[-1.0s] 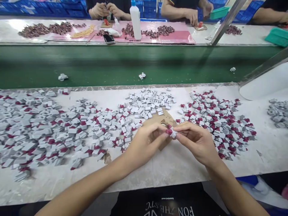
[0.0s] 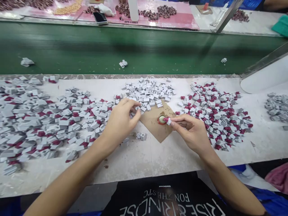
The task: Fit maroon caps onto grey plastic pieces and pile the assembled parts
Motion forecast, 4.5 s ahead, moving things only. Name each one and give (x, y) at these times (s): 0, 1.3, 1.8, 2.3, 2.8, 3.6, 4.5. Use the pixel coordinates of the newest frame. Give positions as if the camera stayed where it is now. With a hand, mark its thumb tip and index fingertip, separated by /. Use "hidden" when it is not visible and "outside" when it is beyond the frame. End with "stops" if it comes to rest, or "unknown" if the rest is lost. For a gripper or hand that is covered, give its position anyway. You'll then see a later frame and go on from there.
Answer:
grey and maroon plastic part: (167, 121) (183, 107) (181, 107) (177, 112) (162, 70) (147, 58) (147, 58)
grey and maroon plastic part: (224, 60) (224, 60) (224, 60) (224, 60) (188, 58) (174, 67) (175, 119)
small grey plastic piece: (137, 109) hidden (169, 107) (169, 110) hidden hidden hidden
left hand: (139, 110)/(142, 109) (173, 113)/(166, 105) (178, 114)/(170, 108) (179, 120)/(171, 114) (162, 77)/(161, 75) (165, 72)/(168, 66) (153, 113)/(158, 111)
right hand: (169, 122)/(169, 122) (184, 108)/(183, 108) (182, 109)/(182, 109) (176, 112)/(178, 112) (184, 69)/(182, 64) (172, 68)/(175, 66) (173, 122)/(171, 120)

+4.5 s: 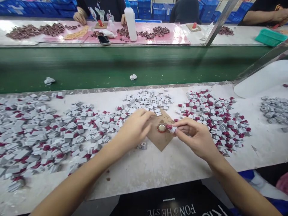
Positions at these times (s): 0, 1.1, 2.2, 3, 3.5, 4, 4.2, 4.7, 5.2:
grey and maroon plastic part: (171, 128) (167, 129) (177, 117) (177, 116) (179, 117) (185, 114) (186, 117) (186, 98) (154, 74)
grey and maroon plastic part: hidden hidden hidden (219, 73) (219, 73) (219, 73) (219, 73) (219, 73) (204, 76)
small grey plastic piece: hidden (150, 119) (168, 116) (169, 117) (172, 118) (176, 114) (176, 117) (177, 102) hidden
left hand: (152, 122)/(158, 120) (156, 122)/(154, 120) (174, 119)/(171, 114) (177, 122)/(174, 121) (179, 122)/(178, 122) (182, 120)/(177, 116) (184, 123)/(177, 119) (183, 105)/(177, 104) (153, 79)/(151, 77)
right hand: (171, 130)/(170, 128) (167, 130)/(167, 130) (178, 118)/(179, 116) (176, 121)/(177, 119) (179, 121)/(180, 118) (183, 116)/(184, 115) (183, 119)/(184, 118) (185, 105)/(183, 102) (200, 78)/(200, 77)

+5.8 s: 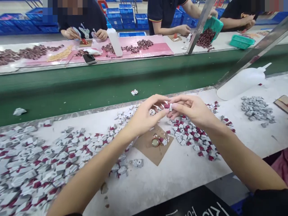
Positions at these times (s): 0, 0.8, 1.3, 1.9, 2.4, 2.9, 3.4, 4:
grey and maroon plastic part: (169, 107) (160, 155) (162, 153) (157, 155) (157, 156) (162, 156) (160, 159) (158, 174)
small grey plastic piece: hidden hidden hidden (144, 141) (147, 142) (150, 140) (157, 137) (159, 143)
left hand: (167, 109)/(169, 101) (156, 150)/(161, 147) (133, 137)/(133, 135) (148, 142)/(145, 139) (151, 144)/(148, 138) (154, 142)/(153, 137) (163, 140)/(161, 136) (164, 145)/(164, 142)
right hand: (167, 105)/(168, 105) (166, 149)/(164, 146) (166, 147)/(167, 143) (161, 147)/(161, 143) (162, 146)/(161, 144) (168, 139)/(167, 137) (166, 137)/(166, 133) (164, 147)/(165, 144)

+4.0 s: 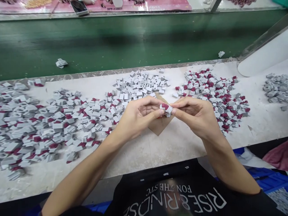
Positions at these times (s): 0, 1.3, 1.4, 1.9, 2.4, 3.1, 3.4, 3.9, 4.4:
grey and maroon plastic part: hidden (145, 42) (143, 44) (127, 39) stops
grey and maroon plastic part: (221, 54) (203, 49) (202, 49) (197, 61) (170, 102) (162, 107) (162, 107) (177, 81) (174, 76)
small grey plastic piece: hidden hidden hidden hidden (154, 85) (148, 98) (150, 101) (158, 93) (165, 90)
left hand: (167, 112)/(168, 108) (143, 59)/(141, 55) (141, 60)/(139, 56) (158, 73)/(160, 71) (159, 90)/(158, 86) (152, 102)/(151, 100) (155, 105)/(152, 101) (162, 98)/(161, 92) (170, 95)/(168, 90)
right hand: (168, 111)/(169, 109) (196, 58)/(195, 56) (197, 57)/(195, 55) (190, 76)/(191, 77) (171, 110)/(169, 111) (165, 114)/(162, 116) (164, 114)/(162, 116) (177, 95)/(180, 94) (177, 92)/(180, 91)

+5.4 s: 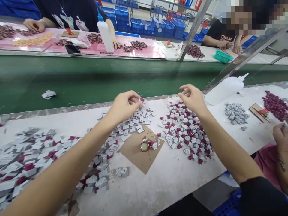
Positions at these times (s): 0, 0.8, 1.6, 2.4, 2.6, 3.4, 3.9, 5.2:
grey and maroon plastic part: (142, 101) hidden (103, 103) stops
grey and maroon plastic part: hidden (166, 91) (155, 147) (155, 151) (155, 153) (156, 147) (158, 147) (148, 165)
small grey plastic piece: hidden hidden hidden hidden (140, 132) (138, 133) (139, 130) (138, 144)
left hand: (142, 104)/(141, 102) (145, 95)/(143, 91) (139, 133)/(142, 132) (140, 132)/(142, 132) (138, 134)/(143, 133) (139, 136)/(141, 132) (142, 133)/(141, 129) (144, 148)/(140, 142)
right hand: (177, 96)/(177, 91) (163, 96)/(169, 90) (159, 145)/(157, 143) (160, 150)/(158, 147) (159, 150)/(158, 148) (159, 145)/(160, 143) (160, 144)/(161, 142) (155, 157)/(150, 158)

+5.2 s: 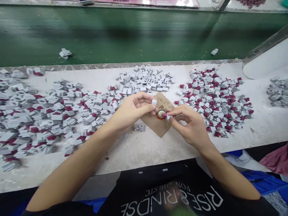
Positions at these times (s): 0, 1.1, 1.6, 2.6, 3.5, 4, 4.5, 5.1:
grey and maroon plastic part: (166, 116) (181, 90) (180, 94) (151, 44) (133, 22) stops
grey and maroon plastic part: (214, 52) (214, 52) (214, 52) hidden (179, 61) (171, 111) (167, 112) (192, 84)
small grey plastic piece: (154, 103) (169, 93) (171, 97) hidden hidden hidden hidden hidden
small grey plastic piece: hidden hidden hidden hidden hidden hidden (169, 67) (175, 83)
left hand: (160, 107)/(156, 102) (176, 97)/(175, 93) (174, 102)/(174, 98) (151, 53)/(147, 49) (177, 62)/(175, 65) (164, 75)/(166, 75) (168, 73)/(170, 69) (180, 86)/(177, 83)
right hand: (170, 117)/(165, 117) (180, 94)/(182, 92) (177, 99)/(178, 98) (173, 50)/(176, 50) (176, 70)/(181, 63) (174, 114)/(171, 114) (170, 116)/(166, 116) (195, 85)/(196, 85)

